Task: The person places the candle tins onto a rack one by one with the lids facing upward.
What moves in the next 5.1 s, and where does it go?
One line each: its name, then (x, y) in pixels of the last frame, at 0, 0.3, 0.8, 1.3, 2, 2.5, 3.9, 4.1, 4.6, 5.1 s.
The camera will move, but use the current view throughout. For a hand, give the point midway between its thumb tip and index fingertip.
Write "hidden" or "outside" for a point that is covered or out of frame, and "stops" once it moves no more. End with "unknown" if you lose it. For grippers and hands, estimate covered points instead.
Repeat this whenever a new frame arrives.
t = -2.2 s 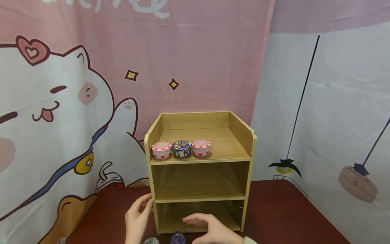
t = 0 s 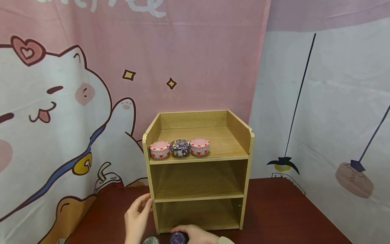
purple patterned candle tin: (178, 239) (179, 239) (181, 237) (186, 234) (191, 232) (195, 234) (196, 232) (196, 232) (197, 231) (199, 229)
right hand: (178, 241) (178, 243) (182, 241) (186, 239) (192, 235) (196, 235) (197, 233) stops

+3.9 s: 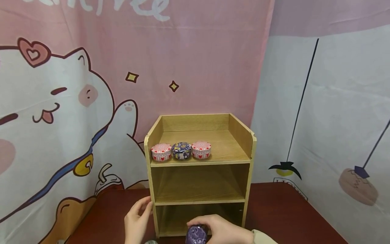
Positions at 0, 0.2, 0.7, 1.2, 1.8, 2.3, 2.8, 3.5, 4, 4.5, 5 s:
purple patterned candle tin: (196, 236) (197, 236) (197, 235) (199, 233) (199, 231) (199, 227) (200, 223) (199, 217) (201, 214) (202, 212) (202, 210)
right hand: (197, 237) (197, 237) (198, 236) (199, 235) (200, 233) (201, 229) (200, 224) (200, 219) (202, 215) (202, 211) (200, 209)

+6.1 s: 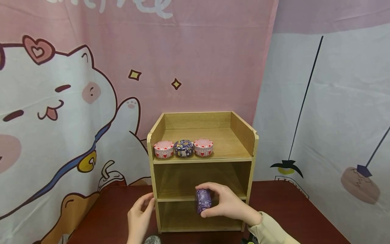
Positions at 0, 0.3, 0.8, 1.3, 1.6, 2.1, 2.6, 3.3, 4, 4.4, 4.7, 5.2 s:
purple patterned candle tin: (204, 201) (205, 197) (206, 194) (207, 192) (207, 191) (210, 185) (214, 177) (223, 164) (227, 153) (227, 146) stops
right hand: (202, 200) (204, 197) (206, 192) (208, 191) (209, 190) (212, 184) (217, 176) (227, 163) (231, 152) (231, 145) stops

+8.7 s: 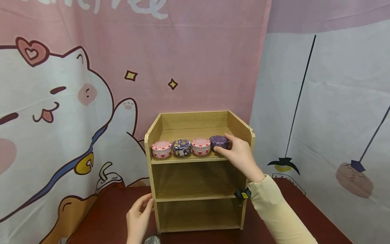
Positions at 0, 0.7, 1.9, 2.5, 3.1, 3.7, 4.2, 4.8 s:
right hand: (224, 141) (226, 141) (202, 202) (173, 233) (164, 237) (158, 239) (154, 241) (158, 241)

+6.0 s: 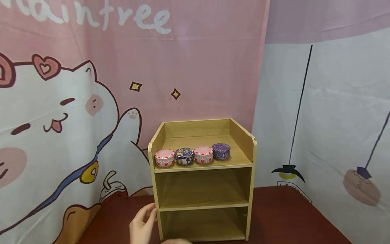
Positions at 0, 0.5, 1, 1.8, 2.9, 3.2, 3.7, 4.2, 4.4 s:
gray and white patterned candle tin: hidden hidden hidden outside outside outside (185, 242) (188, 238) (189, 236)
right hand: outside outside outside outside outside outside outside (187, 242) (188, 239)

